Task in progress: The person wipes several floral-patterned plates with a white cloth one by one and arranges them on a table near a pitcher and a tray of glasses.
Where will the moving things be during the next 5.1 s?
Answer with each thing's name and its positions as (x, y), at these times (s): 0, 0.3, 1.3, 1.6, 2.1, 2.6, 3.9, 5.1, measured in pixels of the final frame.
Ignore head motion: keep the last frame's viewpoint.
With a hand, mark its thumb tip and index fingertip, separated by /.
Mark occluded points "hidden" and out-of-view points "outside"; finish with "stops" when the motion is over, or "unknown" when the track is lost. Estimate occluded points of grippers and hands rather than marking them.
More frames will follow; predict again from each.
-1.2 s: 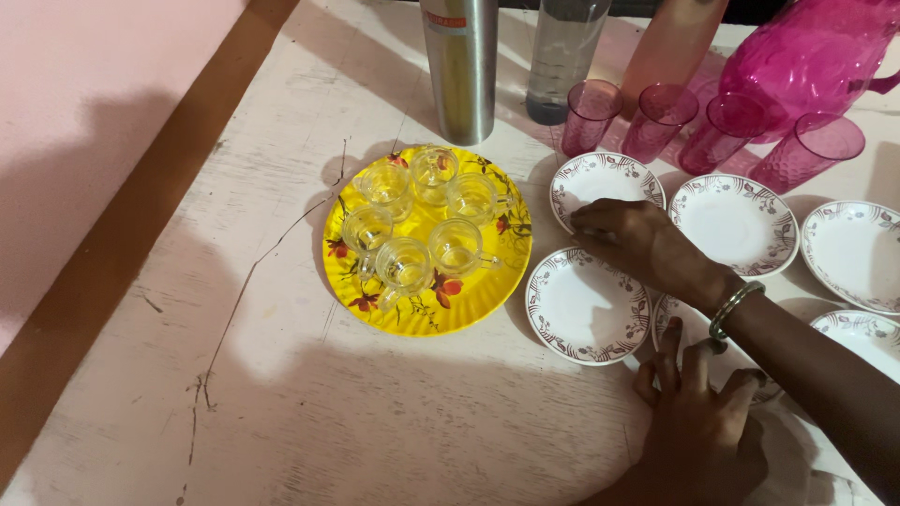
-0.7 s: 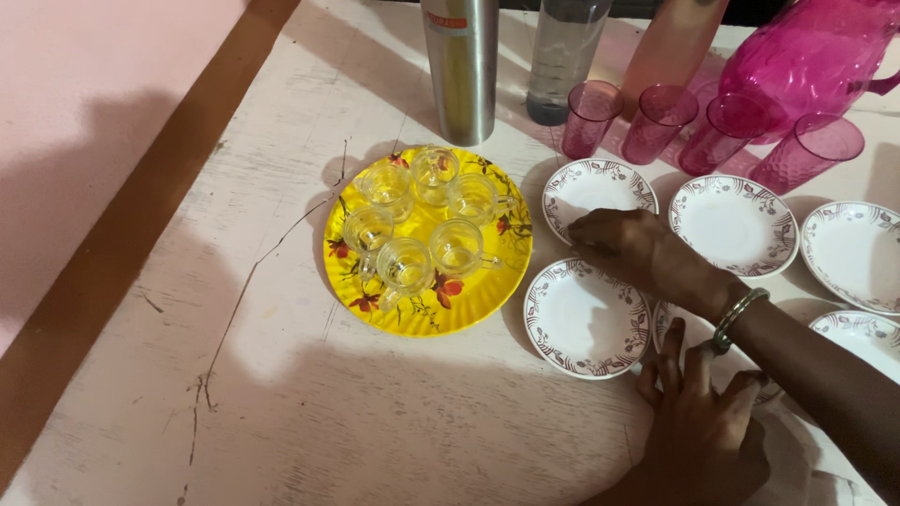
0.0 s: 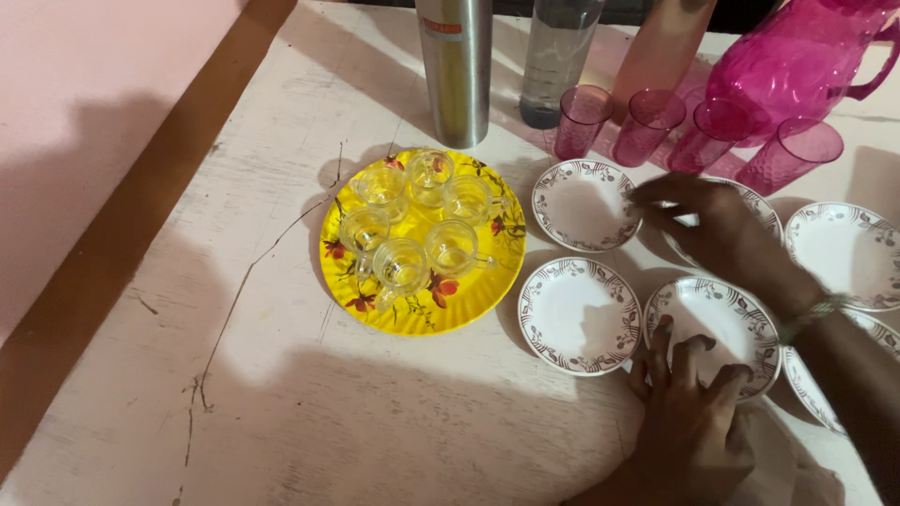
white floral-rimmed plate: (723, 224) (723, 220) (717, 221) (717, 223) (705, 223) stops
left hand: (738, 422)/(739, 381) (747, 419)/(744, 383) (750, 426)/(758, 405) (752, 425)/(757, 401) (743, 421)/(756, 398) (749, 420)/(756, 394) (764, 431)/(764, 411) (741, 412)/(758, 383)
right hand: (641, 222)/(630, 200) (700, 269)/(693, 243) (687, 263)/(680, 239) (703, 264)/(697, 238) (806, 281)/(803, 258) (802, 275)/(799, 253) (623, 389)/(619, 356) (802, 437)/(792, 377)

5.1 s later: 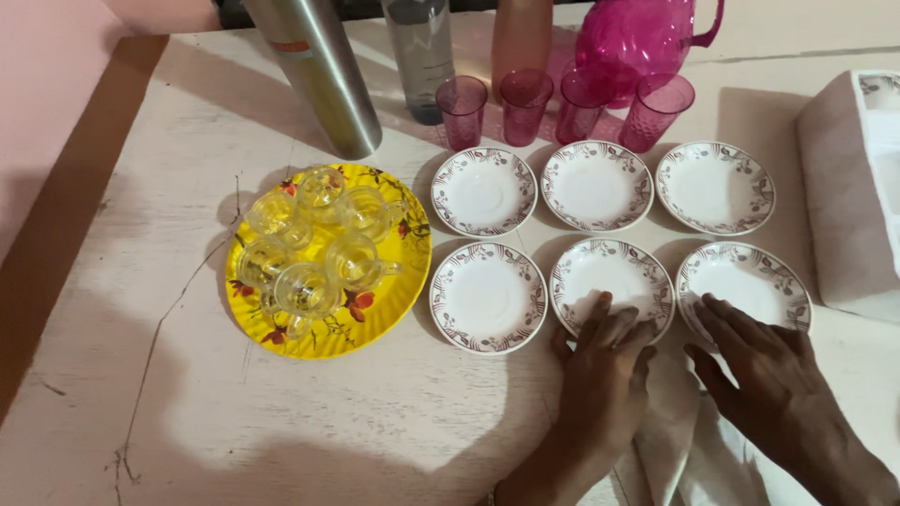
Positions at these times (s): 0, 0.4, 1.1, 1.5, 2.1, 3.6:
left hand: (645, 357)/(655, 327) (652, 352)/(660, 323) (658, 353)/(663, 325) (670, 364)/(663, 325) (655, 360)/(653, 324) (657, 346)/(649, 323)
right hand: (704, 367)/(685, 314) (712, 366)/(700, 301) (724, 365)/(719, 309) outside outside (853, 94)/(894, 62)

